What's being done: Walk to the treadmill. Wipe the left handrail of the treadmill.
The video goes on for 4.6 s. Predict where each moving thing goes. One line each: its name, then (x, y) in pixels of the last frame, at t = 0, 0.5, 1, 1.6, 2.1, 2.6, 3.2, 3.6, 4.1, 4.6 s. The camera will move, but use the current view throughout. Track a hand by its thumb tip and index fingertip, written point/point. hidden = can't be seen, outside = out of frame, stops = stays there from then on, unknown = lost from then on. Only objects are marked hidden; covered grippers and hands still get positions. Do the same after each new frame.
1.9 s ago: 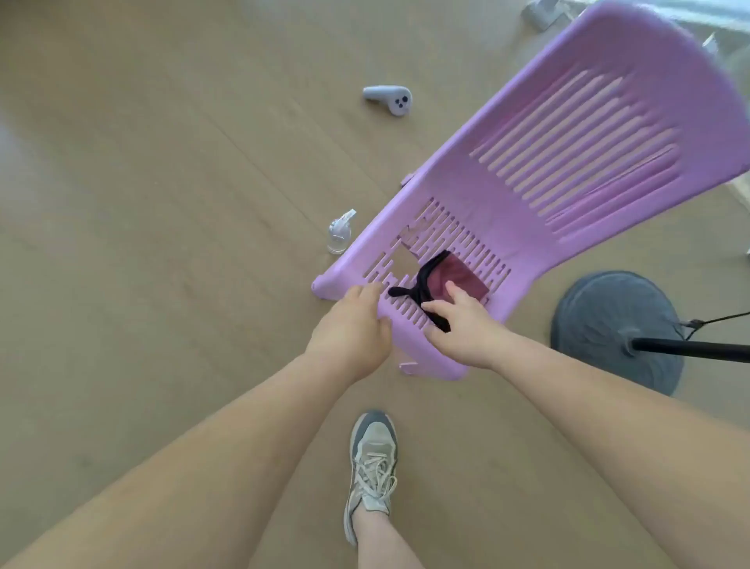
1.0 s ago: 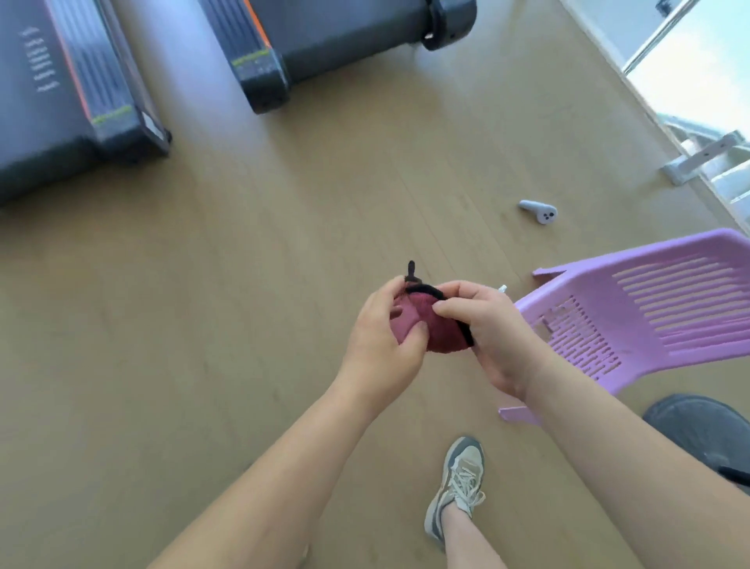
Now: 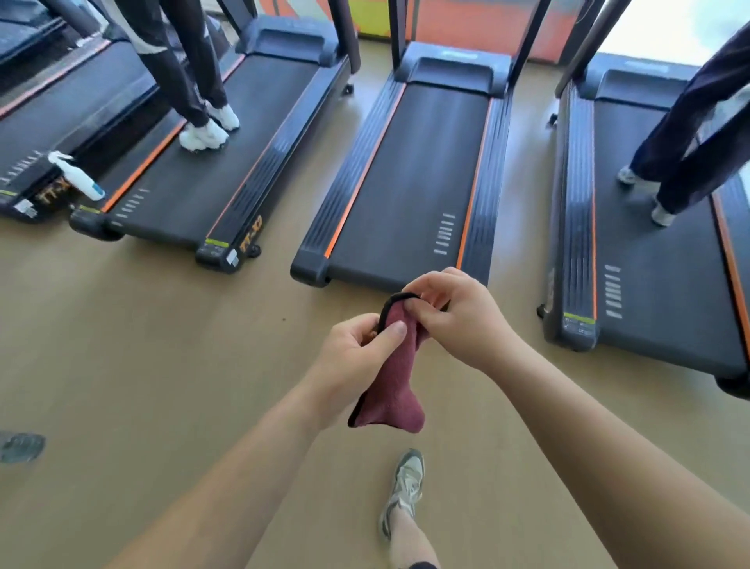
maroon towel with black trim: (394, 370) (375, 123) outside outside outside outside outside outside outside outside
left hand: (402, 330)/(407, 338) (365, 93)/(385, 101) outside outside outside outside outside outside outside outside
right hand: (411, 304)/(402, 299) (378, 94)/(379, 111) outside outside outside outside outside outside outside outside

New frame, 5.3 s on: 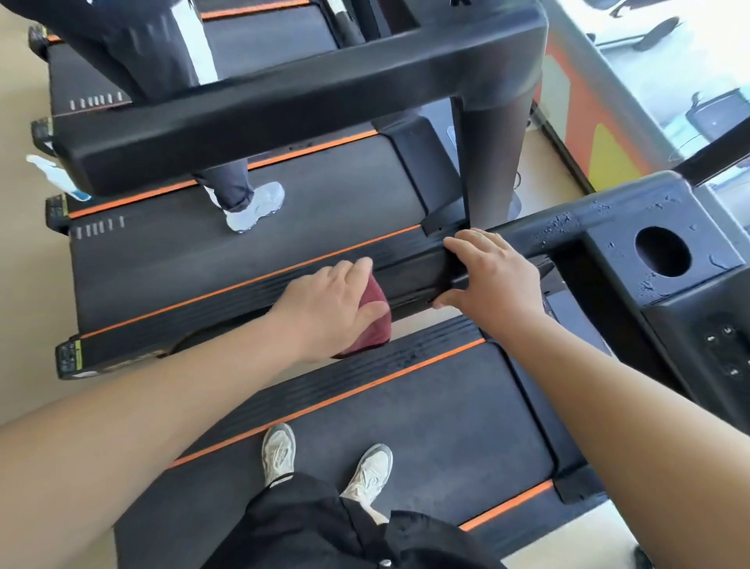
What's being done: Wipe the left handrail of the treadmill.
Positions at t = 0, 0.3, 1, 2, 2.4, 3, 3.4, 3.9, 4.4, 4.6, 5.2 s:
maroon towel with black trim: (369, 313) (422, 286) (364, 313) (384, 307) (430, 276) (430, 293) (231, 360) (229, 358) (258, 338) (258, 329) (305, 340)
left hand: (383, 301)/(358, 271) (429, 254)/(402, 265) (373, 305)/(340, 282) (388, 308)/(368, 266) (425, 244)/(398, 256) (427, 280)/(397, 254) (233, 364)/(229, 312) (226, 348)/(237, 302) (254, 310)/(269, 314) (253, 293)/(267, 317) (315, 344)/(309, 267)
right hand: (431, 306)/(448, 247) (434, 297)/(446, 245) (433, 302)/(450, 250) (436, 305)/(451, 254) (446, 297)/(453, 253) (447, 294)/(450, 245) (329, 346)/(352, 284) (316, 347)/(320, 303) (316, 344)/(321, 300) (312, 342)/(321, 298) (382, 351)/(381, 320)

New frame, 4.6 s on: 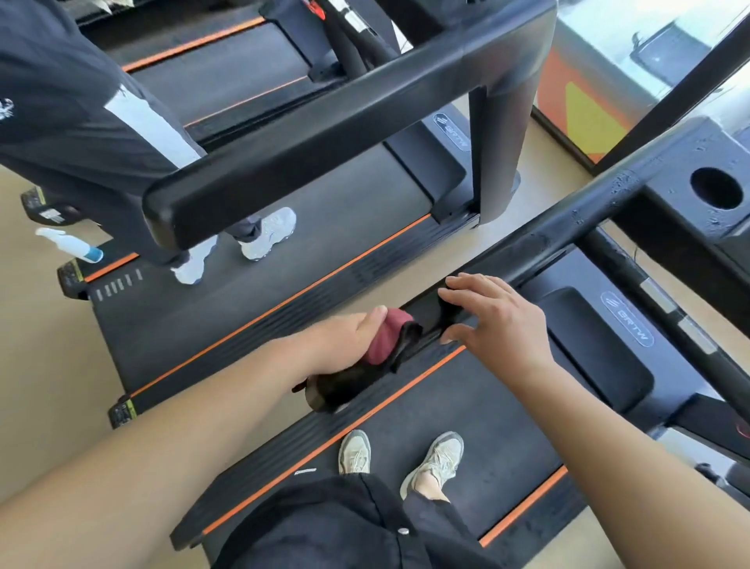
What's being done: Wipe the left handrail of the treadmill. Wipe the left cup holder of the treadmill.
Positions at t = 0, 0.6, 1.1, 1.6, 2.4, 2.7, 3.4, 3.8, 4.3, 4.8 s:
maroon towel with black trim: (388, 338) (436, 338) (469, 298) (514, 276) (591, 220) (581, 226) (592, 220) (601, 210) stops
left hand: (383, 305)/(385, 326) (445, 339)/(421, 271) (472, 324)/(472, 256) (515, 291)/(506, 229) (614, 213)/(571, 188) (597, 214)/(561, 192) (606, 214)/(573, 180) (628, 205)/(572, 190) (614, 192)/(572, 193) (616, 201)/(576, 184)
right hand: (441, 339)/(442, 297) (512, 331)/(502, 304) (548, 314)/(535, 309) (627, 276)/(643, 257) (629, 279)/(649, 278) stops

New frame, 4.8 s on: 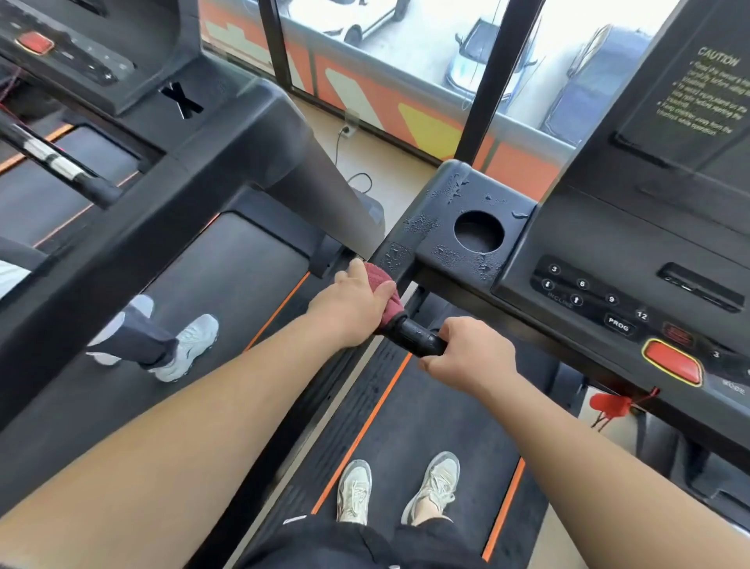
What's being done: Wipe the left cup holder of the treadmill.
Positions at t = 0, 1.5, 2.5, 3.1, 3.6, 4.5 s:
maroon towel with black trim: (382, 293) (421, 238) (434, 231) (426, 247) (446, 247) (485, 262)
left hand: (387, 282)/(355, 268) (421, 221)/(392, 226) (433, 216)/(403, 193) (448, 262)/(421, 220) (454, 245)/(435, 209) (503, 254)/(514, 225)
right hand: (425, 357)/(445, 348) (486, 295)/(505, 272) (482, 305)/(515, 283) (483, 300)/(513, 281) (494, 305)/(520, 282) (497, 315)/(511, 271)

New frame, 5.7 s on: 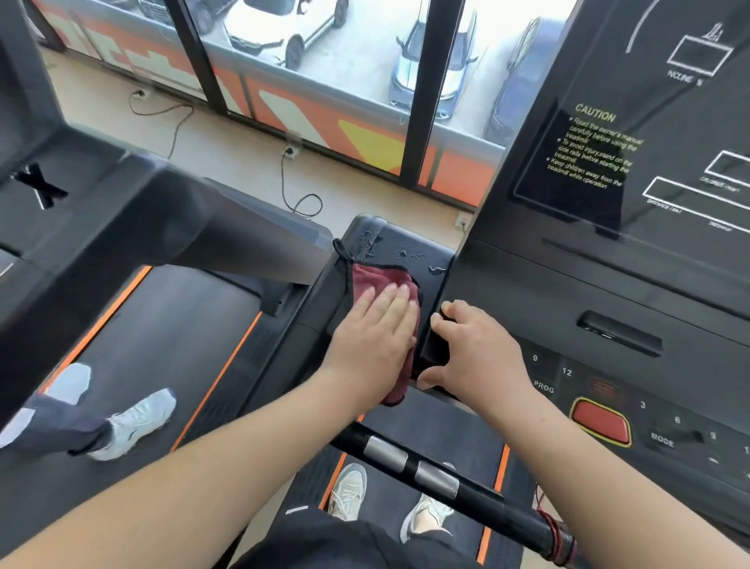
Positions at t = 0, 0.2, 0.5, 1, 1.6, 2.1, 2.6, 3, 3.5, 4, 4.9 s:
maroon towel with black trim: (384, 313) (388, 310) (391, 299) (395, 298) (400, 302) (388, 312) (355, 290) (364, 279) (386, 257) (415, 259) (409, 283)
left hand: (405, 340)/(400, 311) (411, 332)/(404, 293) (408, 321)/(408, 318) (419, 323)/(408, 302) (420, 321)/(411, 307) (383, 330)/(382, 333) (361, 299)/(341, 256) (376, 289)/(368, 248) (397, 275)/(394, 235) (437, 283)/(437, 248) (424, 323)/(427, 291)
right hand: (413, 385)/(431, 323) (412, 384)/(430, 322) (412, 382)/(429, 321) (419, 381)/(435, 328) (419, 386)/(438, 339) (413, 386)/(434, 326) (392, 365)/(415, 308) (389, 359)/(412, 288) (394, 358)/(414, 289) (426, 356)/(463, 278) (424, 357)/(460, 273)

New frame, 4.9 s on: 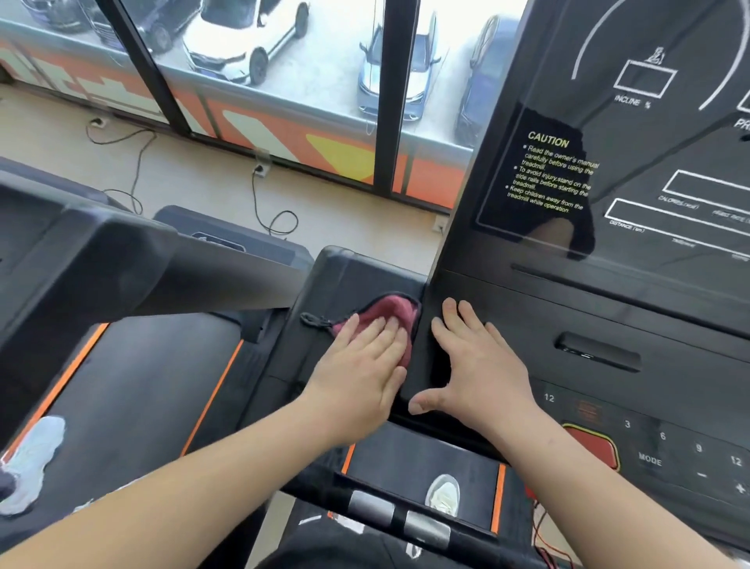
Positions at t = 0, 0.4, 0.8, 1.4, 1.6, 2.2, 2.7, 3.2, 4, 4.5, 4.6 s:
maroon towel with black trim: (380, 321) (396, 282) (388, 271) (398, 286) (384, 284) (368, 272) (367, 269) (338, 312) (359, 326) (346, 268) (346, 265)
left hand: (399, 365)/(400, 327) (413, 312)/(414, 273) (393, 287)/(394, 255) (403, 319)/(399, 278) (377, 303)/(381, 265) (366, 276)/(360, 244) (369, 275)/(364, 247) (320, 328)/(337, 311) (373, 357)/(379, 324) (350, 290)/(345, 256) (349, 286)/(347, 260)
right hand: (401, 403)/(432, 306) (402, 403)/(432, 309) (401, 402)/(431, 307) (401, 403)/(432, 308) (401, 402)/(430, 309) (400, 404)/(430, 310) (399, 404)/(429, 311) (385, 402)/(423, 309) (382, 400)/(417, 318) stops

